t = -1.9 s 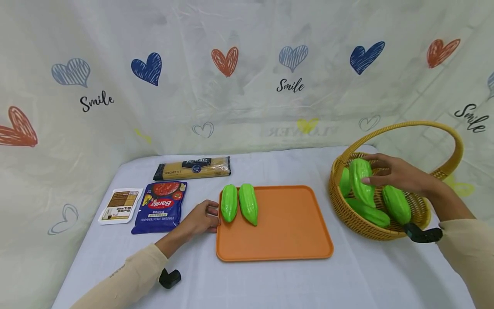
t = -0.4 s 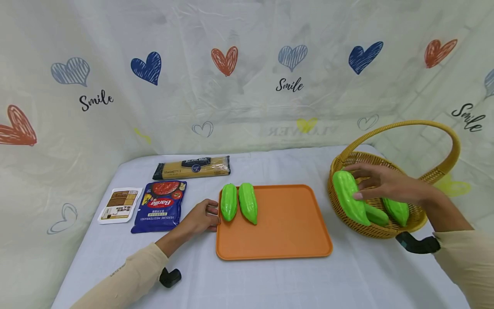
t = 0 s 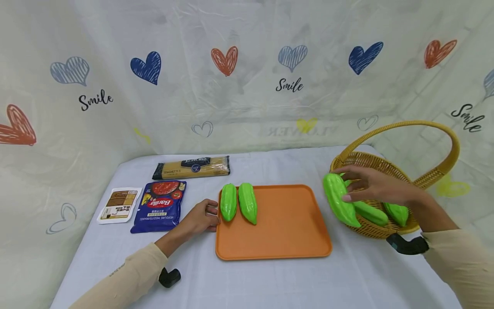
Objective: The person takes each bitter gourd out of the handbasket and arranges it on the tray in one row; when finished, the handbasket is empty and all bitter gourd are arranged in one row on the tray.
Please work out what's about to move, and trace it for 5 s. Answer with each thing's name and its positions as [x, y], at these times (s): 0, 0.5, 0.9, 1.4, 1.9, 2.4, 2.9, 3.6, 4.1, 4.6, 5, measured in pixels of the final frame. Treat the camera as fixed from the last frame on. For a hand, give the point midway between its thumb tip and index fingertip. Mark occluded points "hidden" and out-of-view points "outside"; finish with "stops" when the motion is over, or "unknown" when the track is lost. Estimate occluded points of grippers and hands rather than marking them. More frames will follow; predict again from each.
green bitter gourd: [340, 201] [322, 202] [308, 206] [296, 205] [285, 204] [275, 203] [268, 200] stops
right hand: [345, 186] [325, 189] [312, 193] [299, 192] [288, 191] [279, 192] [271, 190] [268, 188] [281, 183] [308, 185] [336, 192]

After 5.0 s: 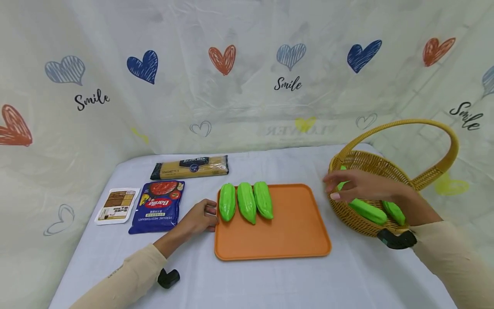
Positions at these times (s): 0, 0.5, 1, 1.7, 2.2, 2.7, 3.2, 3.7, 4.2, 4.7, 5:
green bitter gourd: [341, 181] [341, 181] [341, 181] [341, 181] [344, 181] [343, 181] [345, 180] [353, 178] [357, 180] [359, 182] [359, 184]
right hand: [335, 191] [356, 179] [356, 166] [351, 166] [348, 170] [347, 169] [350, 164] [356, 162] [357, 163] stops

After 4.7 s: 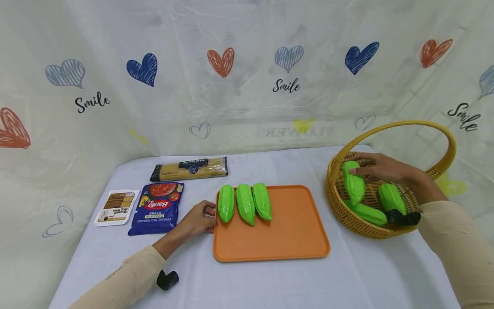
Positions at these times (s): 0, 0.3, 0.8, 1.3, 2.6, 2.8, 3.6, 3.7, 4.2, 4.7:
green bitter gourd: [354, 183] [355, 186] [356, 193] [351, 201] [314, 209] [306, 209] [291, 209] [290, 208] [283, 203] [278, 203]
right hand: [356, 166] [357, 168] [357, 174] [350, 182] [311, 192] [305, 193] [291, 194] [290, 193] [283, 189] [280, 188]

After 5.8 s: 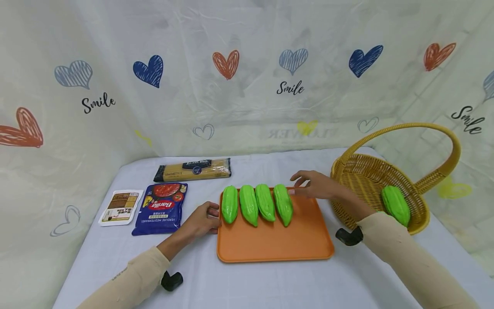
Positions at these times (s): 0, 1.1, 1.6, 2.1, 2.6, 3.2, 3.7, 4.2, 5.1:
green bitter gourd: [396, 206] [396, 206] [396, 206] [396, 206] [396, 206] [390, 206] [390, 207] [388, 206] [387, 195]
right hand: [298, 188] [362, 179] [373, 175] [377, 175] [382, 175] [383, 181] [385, 194] [384, 194] [385, 181]

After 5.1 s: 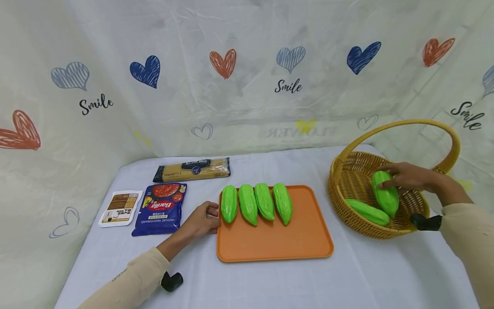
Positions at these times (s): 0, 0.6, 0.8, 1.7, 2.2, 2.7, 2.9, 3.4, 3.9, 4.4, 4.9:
green bitter gourd: [385, 193] [382, 190] [381, 190] [364, 207] [347, 205] [324, 201] [319, 202] [309, 203] [302, 206] [297, 205] [294, 204]
right hand: [384, 179] [382, 174] [381, 175] [361, 188] [346, 188] [323, 187] [318, 189] [309, 190] [302, 191] [298, 190] [294, 190]

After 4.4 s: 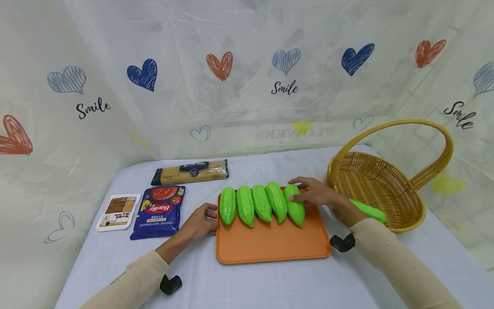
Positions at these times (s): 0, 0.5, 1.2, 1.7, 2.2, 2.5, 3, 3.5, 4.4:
right hand: [296, 190] [292, 191] [293, 189] [297, 185] [317, 187] [334, 191] [357, 192] [358, 192] [362, 206]

